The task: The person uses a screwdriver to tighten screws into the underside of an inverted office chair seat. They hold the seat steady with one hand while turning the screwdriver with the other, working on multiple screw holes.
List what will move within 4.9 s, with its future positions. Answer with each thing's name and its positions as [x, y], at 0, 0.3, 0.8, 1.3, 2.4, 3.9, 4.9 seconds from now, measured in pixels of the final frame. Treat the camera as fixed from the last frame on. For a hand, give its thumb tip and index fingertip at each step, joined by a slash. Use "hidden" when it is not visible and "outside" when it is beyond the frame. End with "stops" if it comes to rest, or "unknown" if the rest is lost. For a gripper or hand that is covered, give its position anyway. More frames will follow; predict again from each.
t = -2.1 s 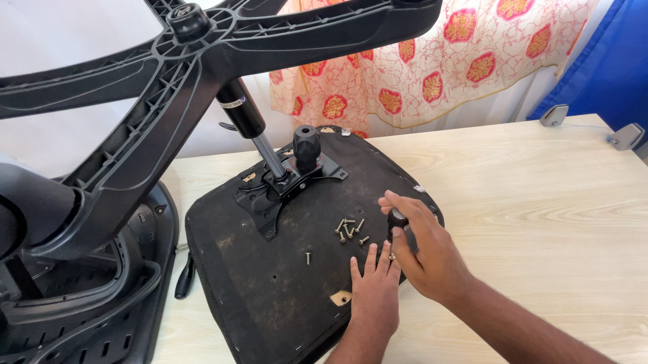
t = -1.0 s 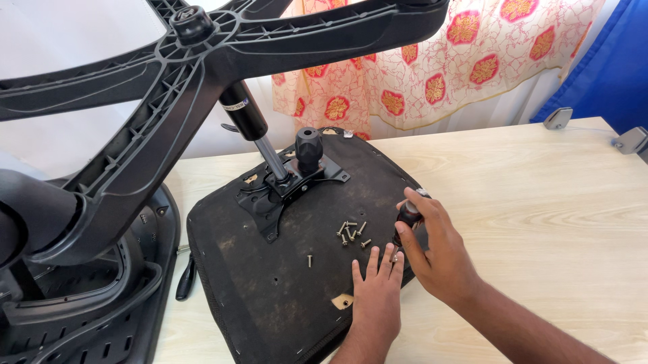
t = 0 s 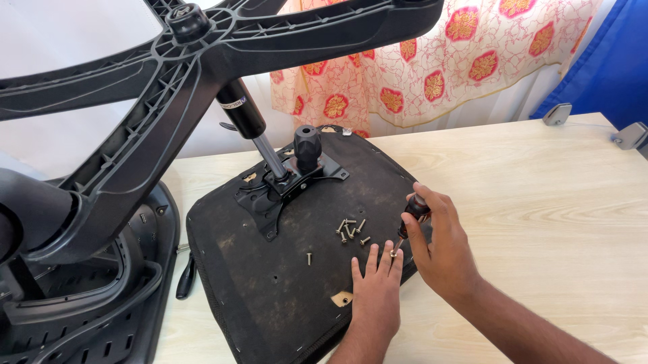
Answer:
black and red screwdriver: [410, 218] [413, 217] [414, 216] [420, 220] [421, 216] [416, 230] [417, 228]
right hand: [408, 219]/[417, 185] [408, 217]/[422, 184] [407, 217]/[422, 185] [402, 213]/[435, 192] [405, 204]/[436, 191] [398, 220]/[425, 204] [401, 218]/[429, 203]

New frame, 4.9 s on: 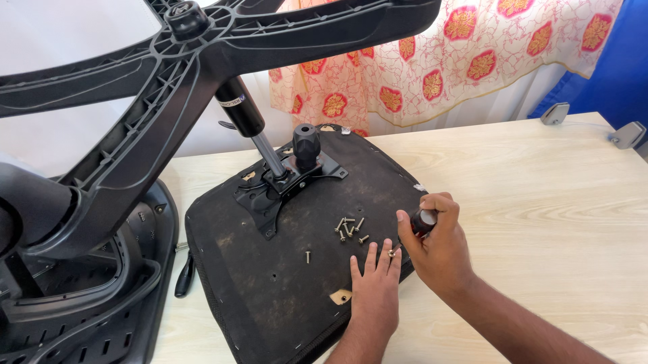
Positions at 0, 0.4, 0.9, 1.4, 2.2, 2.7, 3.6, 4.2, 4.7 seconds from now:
black and red screwdriver: [416, 226] [391, 222] [378, 229] [393, 219] [389, 228] [395, 223] [396, 224] [405, 218] [405, 219]
right hand: [400, 216]/[428, 201] [377, 237]/[399, 195] [371, 245]/[376, 203] [386, 228]/[391, 199] [377, 241]/[387, 201] [382, 233]/[390, 200] [396, 234]/[393, 195] [404, 227]/[402, 190] [405, 225]/[404, 190]

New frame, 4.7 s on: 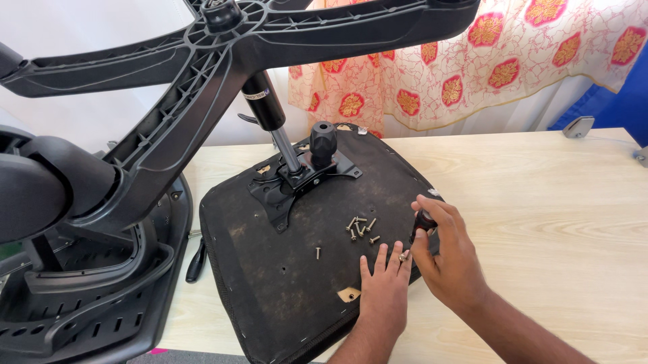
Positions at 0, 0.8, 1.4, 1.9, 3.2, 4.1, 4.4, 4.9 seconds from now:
black and red screwdriver: [421, 226] [413, 224] [407, 235] [408, 236] [473, 212] [488, 204] [495, 182] [488, 189]
silver screw: [403, 257] [404, 258] hidden hidden [374, 253] [376, 215] stops
left hand: [394, 300]/[406, 252] [394, 300]/[405, 256] [394, 301]/[404, 258] [393, 301]/[403, 259] [393, 277]/[379, 244] [382, 263]/[352, 231] [390, 284]/[352, 233] [381, 292]/[352, 243]
right hand: [420, 233]/[422, 198] [406, 234]/[411, 201] [394, 248]/[399, 209] [393, 246]/[396, 208] [482, 198]/[509, 171] [497, 193]/[526, 176] [500, 174]/[526, 161] [490, 181]/[514, 166]

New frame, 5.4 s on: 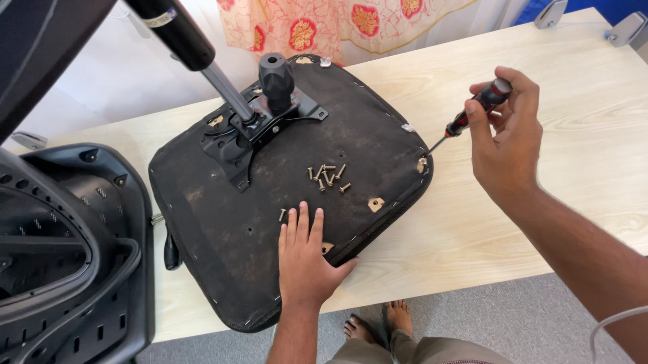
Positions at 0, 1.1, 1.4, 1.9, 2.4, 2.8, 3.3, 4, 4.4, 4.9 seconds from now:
black and red screwdriver: [467, 118] [472, 114] [472, 111] [463, 110] [468, 116] [468, 115] [468, 118] [483, 109] [478, 114] [471, 120]
left hand: [355, 261]/[317, 210] [381, 230]/[333, 200] [417, 203]/[392, 169] [448, 214]/[429, 160] [459, 222]/[430, 159] [453, 225]/[437, 162] [453, 228]/[438, 166] [447, 224]/[439, 165] [448, 224]/[440, 166] [443, 226]/[435, 168]
right hand: [470, 106]/[499, 80] [469, 115]/[478, 78] [470, 118]/[475, 75] [462, 110]/[455, 86] [448, 127]/[458, 84] [469, 122]/[465, 81] [457, 132]/[461, 93] [481, 115]/[478, 68] [480, 121]/[472, 78] [460, 133]/[464, 87]

